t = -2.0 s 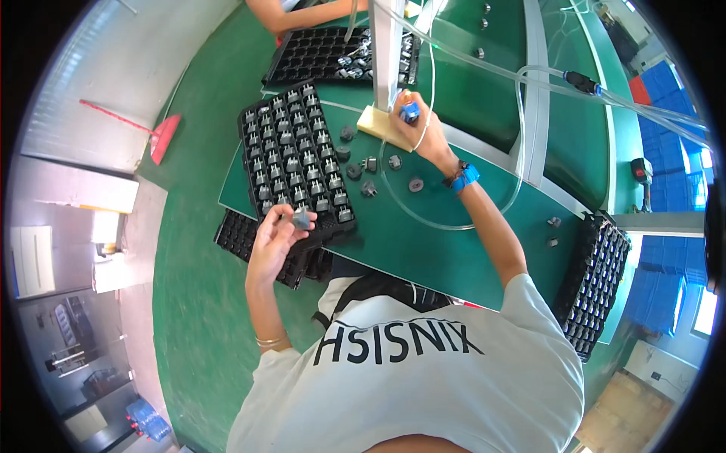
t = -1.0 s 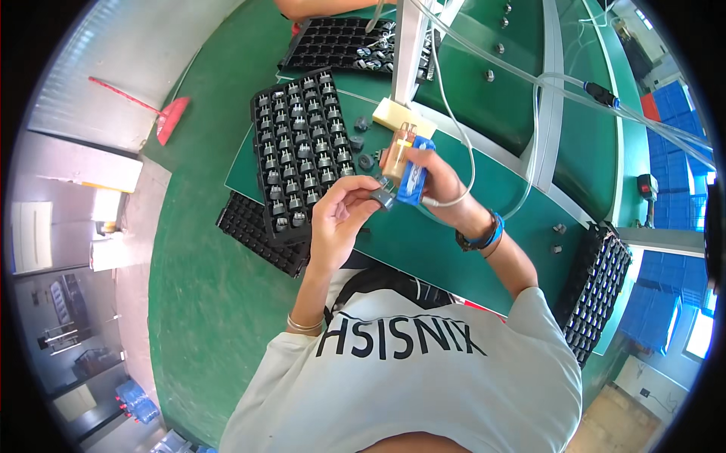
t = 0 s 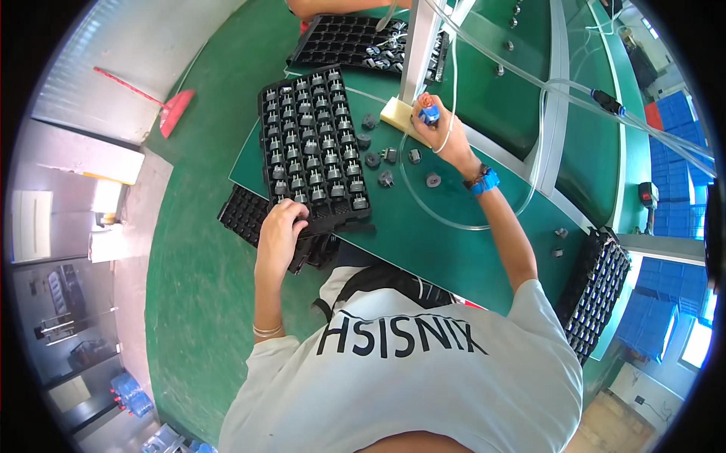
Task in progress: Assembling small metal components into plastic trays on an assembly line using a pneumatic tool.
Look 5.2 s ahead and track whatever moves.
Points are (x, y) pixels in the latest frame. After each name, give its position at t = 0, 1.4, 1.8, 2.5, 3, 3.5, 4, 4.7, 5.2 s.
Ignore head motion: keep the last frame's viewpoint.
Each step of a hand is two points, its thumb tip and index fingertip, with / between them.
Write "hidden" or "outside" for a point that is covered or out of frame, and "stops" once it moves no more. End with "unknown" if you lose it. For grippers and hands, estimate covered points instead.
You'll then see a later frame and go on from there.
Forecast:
blue and amber pneumatic gripper tool: (429, 112) (508, 80) (416, 159) (448, 117) (426, 111) (424, 113) (469, 85) (496, 97) (433, 167)
gray plug insert with metal prongs: (299, 216) (335, 193) (395, 190) (426, 125) (419, 121) hidden hidden hidden (516, 70)
gray plug insert with metal prongs: (287, 217) (287, 217) (287, 217) (284, 216) (283, 216) (284, 218) (308, 214) (421, 277) (412, 195)
left hand: (303, 223)/(301, 215) (318, 194)/(328, 178) (380, 202)/(378, 181) (300, 207)/(298, 197) (280, 225)/(281, 218) (277, 222)/(277, 217) (302, 216)/(299, 212) (410, 269)/(416, 270) (407, 208)/(396, 182)
right hand: (416, 118)/(425, 107) (499, 77)/(510, 70) (419, 153)/(399, 149) (435, 118)/(430, 111) (412, 127)/(426, 102) (409, 129)/(424, 104) (454, 87)/(464, 81) (486, 91)/(485, 89) (436, 151)/(406, 157)

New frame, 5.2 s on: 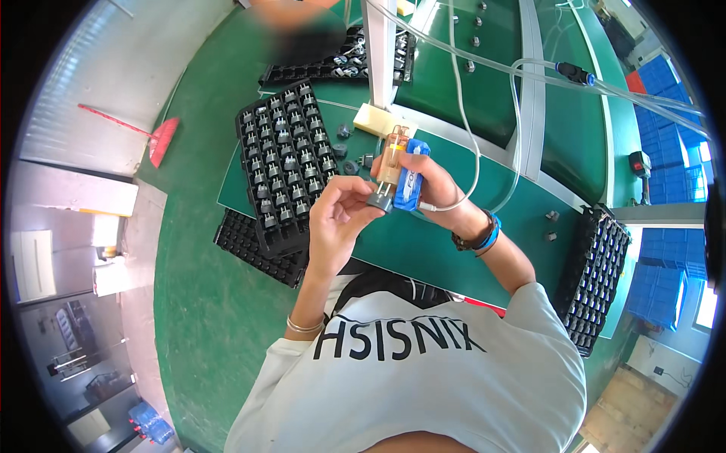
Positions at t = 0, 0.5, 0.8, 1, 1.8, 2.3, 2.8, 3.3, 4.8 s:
blue and amber pneumatic gripper tool: (403, 169) (410, 138) (399, 112) stops
gray plug insert with metal prongs: (380, 200) (385, 153) (386, 134) (386, 125) hidden hidden hidden hidden hidden
gray plug insert with metal prongs: (341, 211) (341, 211) (341, 211) (341, 212) (342, 202) (340, 218) (348, 224) (350, 226) (353, 227)
left hand: (382, 213)/(367, 189) (349, 202)/(333, 185) (335, 222)/(332, 213) (343, 219)/(340, 211) (339, 210)/(334, 200) (333, 215)/(338, 211) (346, 220)/(348, 216) (346, 220)/(349, 216) (350, 223)/(353, 221)
right hand: (403, 152)/(376, 162) (404, 133)/(390, 131) (387, 118)/(393, 107) (383, 133)/(395, 103) (386, 127)/(397, 104) (386, 121)/(397, 107) (387, 125)/(396, 107) (381, 129)/(393, 107) (384, 123)/(397, 105)

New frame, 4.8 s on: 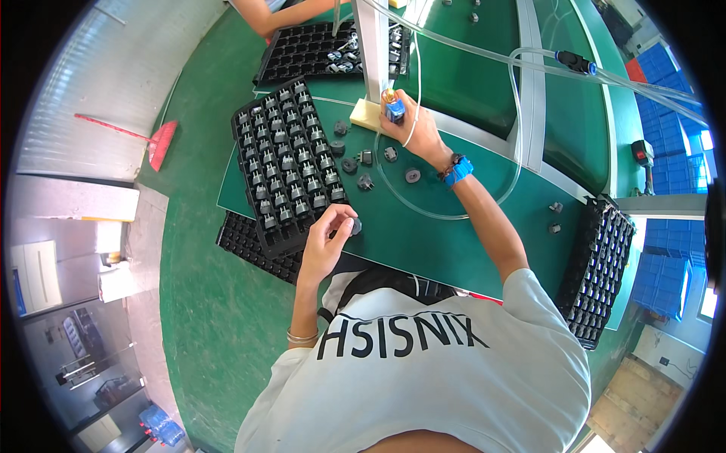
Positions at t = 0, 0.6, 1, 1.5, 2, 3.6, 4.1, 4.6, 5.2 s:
blue and amber pneumatic gripper tool: (394, 108) (393, 107) (394, 106) (391, 107) (393, 108) (393, 107) (394, 109) (393, 111) (418, 92)
right hand: (382, 118)/(394, 99) (382, 118)/(394, 101) (383, 117)/(395, 102) (381, 117)/(393, 103) (382, 116)/(394, 104) (382, 116)/(394, 104) (383, 120)/(394, 103) (381, 120)/(393, 106) (399, 93)/(400, 88)

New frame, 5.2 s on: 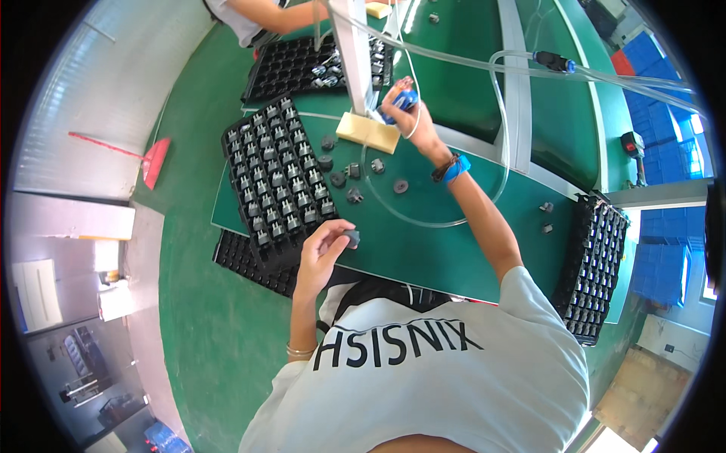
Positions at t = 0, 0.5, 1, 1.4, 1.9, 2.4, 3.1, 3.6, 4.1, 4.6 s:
blue and amber pneumatic gripper tool: (403, 102) (454, 69) (421, 135) (403, 185) (401, 135) (384, 120) (379, 121) (377, 121) (379, 120) (453, 67)
gray plug insert with metal prongs: (387, 117) (413, 83) (455, 33) stops
gray plug insert with metal prongs: (351, 238) (354, 228) (377, 195) (382, 217) (376, 146) hidden hidden hidden hidden hidden
gray plug insert with metal prongs: (233, 136) (233, 136) (233, 136) (233, 136) (233, 136) (232, 135) (232, 134) (233, 141) (279, 184) (318, 230)
left hand: (348, 238)/(351, 229) (348, 239)/(339, 226) (368, 209)/(358, 191) (380, 226)/(369, 205) (315, 188)/(301, 169) (233, 141)/(231, 133) (229, 137)/(228, 131) (224, 139)/(228, 134) (263, 181)/(276, 173) (314, 238)/(312, 219)
right hand: (384, 104)/(385, 100) (443, 71)/(453, 63) (425, 109)/(404, 118) (408, 162)/(377, 173) (399, 125)/(390, 126) (369, 128)/(379, 110) (367, 134)/(377, 116) (368, 131)/(376, 119) (372, 127)/(380, 112) (442, 64)/(452, 59)

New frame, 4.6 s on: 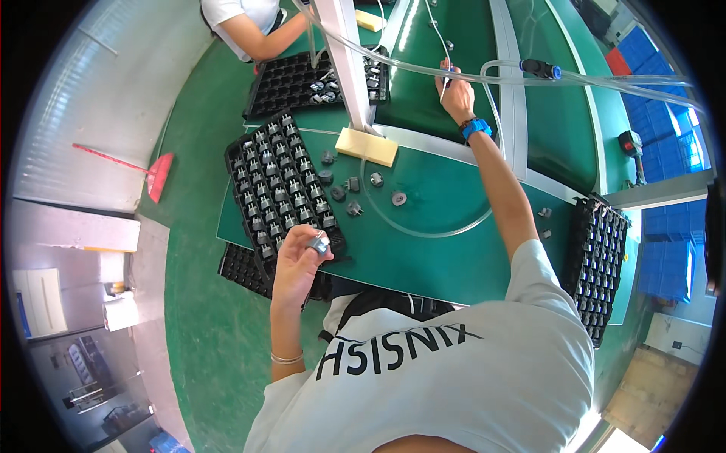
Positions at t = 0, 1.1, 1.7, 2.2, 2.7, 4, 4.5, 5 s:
blue and amber pneumatic gripper tool: (447, 77) (386, 185) (385, 134) (375, 136) (377, 136) (377, 188) (378, 198) (375, 133)
gray plug insert with metal prongs: (319, 243) (360, 220) (372, 150) hidden hidden (418, 82) stops
gray plug insert with metal prongs: hidden hidden hidden (241, 146) (239, 141) (350, 222) (360, 228) hidden
left hand: (315, 251)/(313, 233) (372, 223)/(351, 201) (253, 156)/(251, 148) (247, 146)/(246, 142) (231, 142)/(234, 140) (359, 231)/(347, 209) (374, 235)/(347, 203) (254, 142)/(253, 134)
right hand: (437, 75)/(446, 69) (381, 177)/(360, 185) (378, 144)/(379, 129) (365, 152)/(374, 125) (362, 151)/(373, 125) (377, 169)/(353, 183) (383, 176)/(355, 189) (366, 140)/(370, 129)

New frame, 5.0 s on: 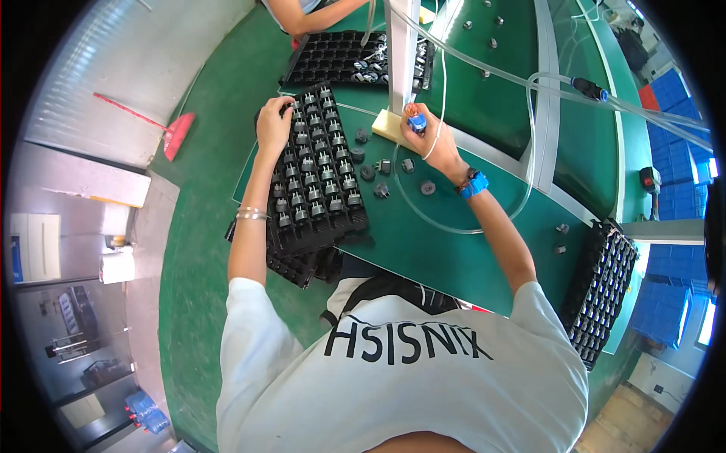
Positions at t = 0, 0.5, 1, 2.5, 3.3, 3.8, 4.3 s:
blue and amber pneumatic gripper tool: (416, 120) (416, 122) (450, 101) (438, 129) (415, 123) (443, 103) (492, 77)
gray plug insert with metal prongs: (298, 100) (296, 99) (286, 125) (417, 134) hidden hidden hidden
gray plug insert with metal prongs: (310, 99) (310, 99) (310, 99) (310, 99) (311, 95) (331, 134) (351, 199)
left hand: (291, 107)/(290, 99) (295, 107)/(295, 100) (276, 127)/(282, 118) (350, 148)/(343, 132) (308, 100)/(309, 93) (317, 133)/(326, 124) (340, 199)/(344, 184)
right hand: (407, 126)/(412, 116) (400, 138)/(415, 112) (437, 100)/(448, 93) (432, 127)/(423, 124) (402, 139)/(417, 113) (430, 102)/(439, 96) (483, 77)/(493, 76)

